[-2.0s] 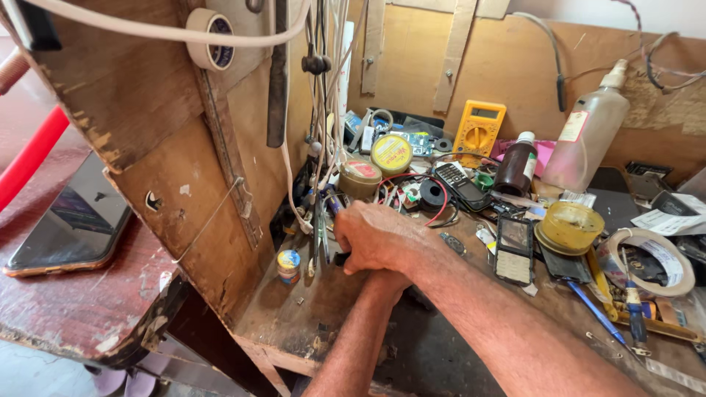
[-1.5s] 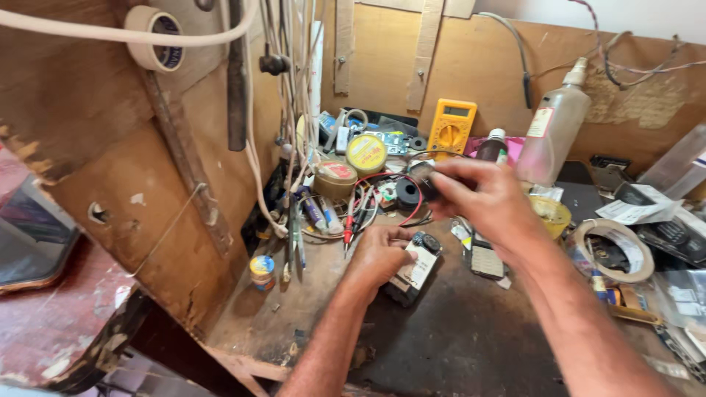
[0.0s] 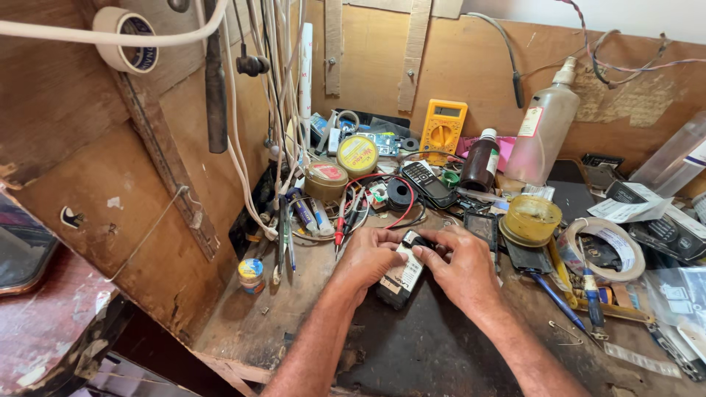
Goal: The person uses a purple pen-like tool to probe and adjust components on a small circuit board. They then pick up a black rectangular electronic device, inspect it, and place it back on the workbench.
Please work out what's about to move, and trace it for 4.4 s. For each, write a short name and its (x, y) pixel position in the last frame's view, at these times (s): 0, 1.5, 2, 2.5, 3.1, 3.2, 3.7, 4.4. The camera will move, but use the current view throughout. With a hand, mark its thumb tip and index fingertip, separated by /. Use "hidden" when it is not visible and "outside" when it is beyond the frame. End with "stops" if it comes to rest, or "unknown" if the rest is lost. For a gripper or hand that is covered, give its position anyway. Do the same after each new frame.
left hand: (405, 258)/(409, 242) (405, 260)/(408, 243) (405, 261)/(409, 244) (406, 263)/(410, 246) (410, 244)/(404, 248) stops
right hand: (416, 250)/(420, 231) (420, 246)/(420, 242) (416, 256)/(418, 233) (417, 260)/(417, 234) (427, 242)/(428, 250) (424, 244)/(426, 250) (420, 245)/(422, 249) (441, 295)/(421, 265)

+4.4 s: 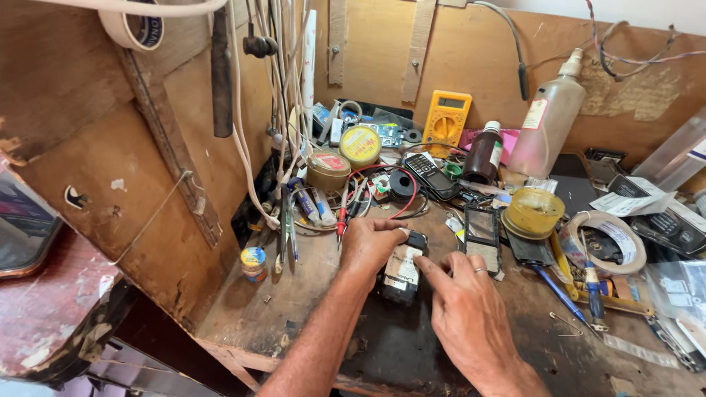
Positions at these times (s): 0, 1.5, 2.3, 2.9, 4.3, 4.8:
right hand: (441, 287)/(422, 257) (428, 289)/(419, 243) (433, 287)/(421, 247) (462, 261)/(451, 238) (422, 227)/(427, 230) (423, 228)/(424, 232)

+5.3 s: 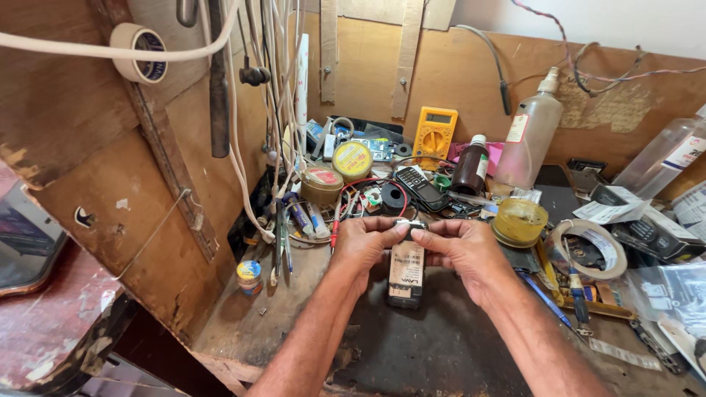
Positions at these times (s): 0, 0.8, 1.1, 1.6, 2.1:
black mobile phone with white battery label: (407, 267) (411, 265) (414, 257) (422, 252) (411, 261)
left hand: (405, 226)/(404, 227) (405, 227)/(406, 223) (404, 221)/(407, 215) (376, 217)/(389, 248) (401, 263)/(400, 263)
right hand: (419, 234)/(420, 234) (418, 235)/(417, 234) (420, 229)/(419, 225) (421, 256)/(428, 241) (422, 291)/(413, 271)

